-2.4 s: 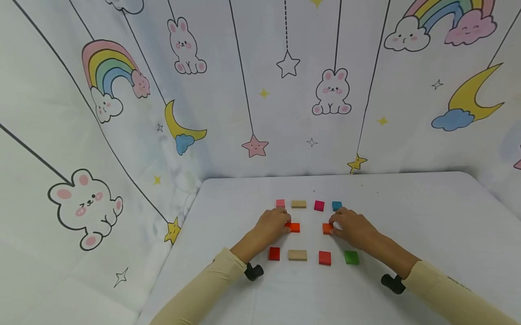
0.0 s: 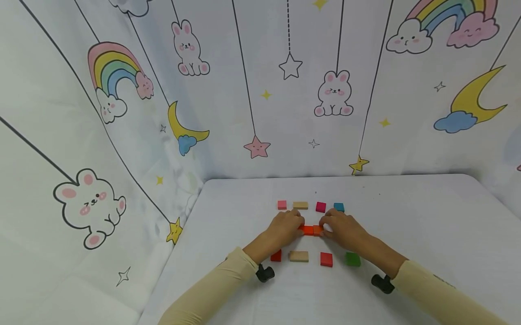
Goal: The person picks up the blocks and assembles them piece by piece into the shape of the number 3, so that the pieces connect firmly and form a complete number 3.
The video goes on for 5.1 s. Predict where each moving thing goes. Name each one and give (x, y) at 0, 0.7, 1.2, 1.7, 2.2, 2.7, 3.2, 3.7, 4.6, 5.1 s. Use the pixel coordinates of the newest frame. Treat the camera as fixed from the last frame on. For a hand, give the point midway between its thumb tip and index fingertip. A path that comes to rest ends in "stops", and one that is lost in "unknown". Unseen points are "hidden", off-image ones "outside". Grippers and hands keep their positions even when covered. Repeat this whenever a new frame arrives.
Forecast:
blue square block: (339, 207) (339, 207) (339, 207) (339, 208) (338, 209) (338, 211) (334, 216) (330, 218) (325, 221) (322, 221)

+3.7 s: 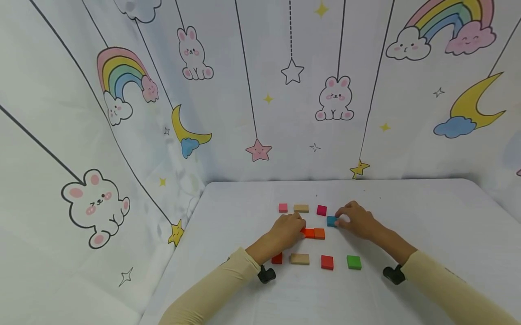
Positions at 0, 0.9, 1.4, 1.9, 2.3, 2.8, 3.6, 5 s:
right hand: (337, 223) (331, 226) (329, 227) (328, 227) (328, 228) (328, 228) (330, 214) (329, 212)

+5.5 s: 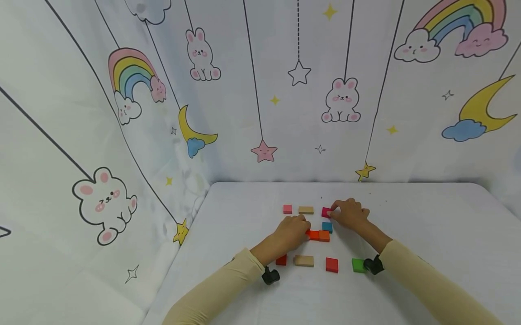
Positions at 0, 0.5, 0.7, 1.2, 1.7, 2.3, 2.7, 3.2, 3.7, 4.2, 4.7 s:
right hand: (334, 214) (335, 214) (334, 214) (333, 215) (333, 217) (333, 218) (333, 218) (330, 215) (317, 210) (311, 210) (310, 211)

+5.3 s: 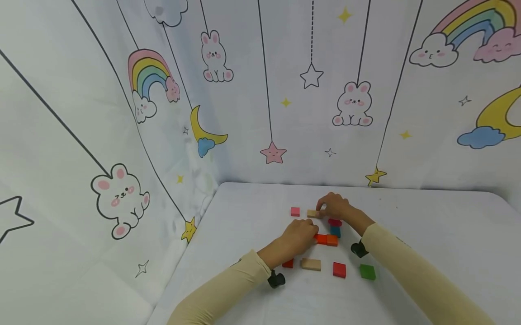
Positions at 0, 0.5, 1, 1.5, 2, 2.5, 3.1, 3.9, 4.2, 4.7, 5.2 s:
right hand: (319, 215) (321, 217) (323, 218) (324, 218) (325, 218) (325, 219) (325, 218) (306, 212) (303, 212) stops

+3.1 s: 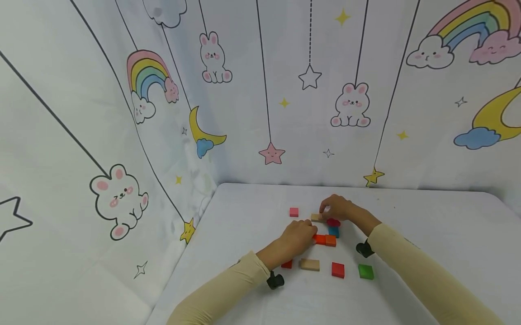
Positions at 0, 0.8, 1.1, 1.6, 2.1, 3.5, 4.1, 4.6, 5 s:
pink square block: (294, 212) (294, 212) (294, 212) (294, 212) (293, 211) (300, 214) (303, 215) stops
right hand: (323, 218) (305, 213) (301, 213) (298, 214) (297, 214) (304, 216) (308, 218) stops

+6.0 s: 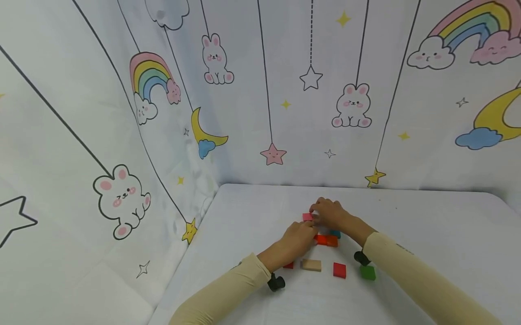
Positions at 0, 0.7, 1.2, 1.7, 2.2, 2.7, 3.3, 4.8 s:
green square block: (368, 273) (368, 273) (368, 273) (368, 273) (368, 272) (367, 271) (363, 264) (345, 254)
right hand: (313, 220) (336, 230) (364, 257) (377, 273) (378, 277) (377, 277) (373, 270) (353, 259)

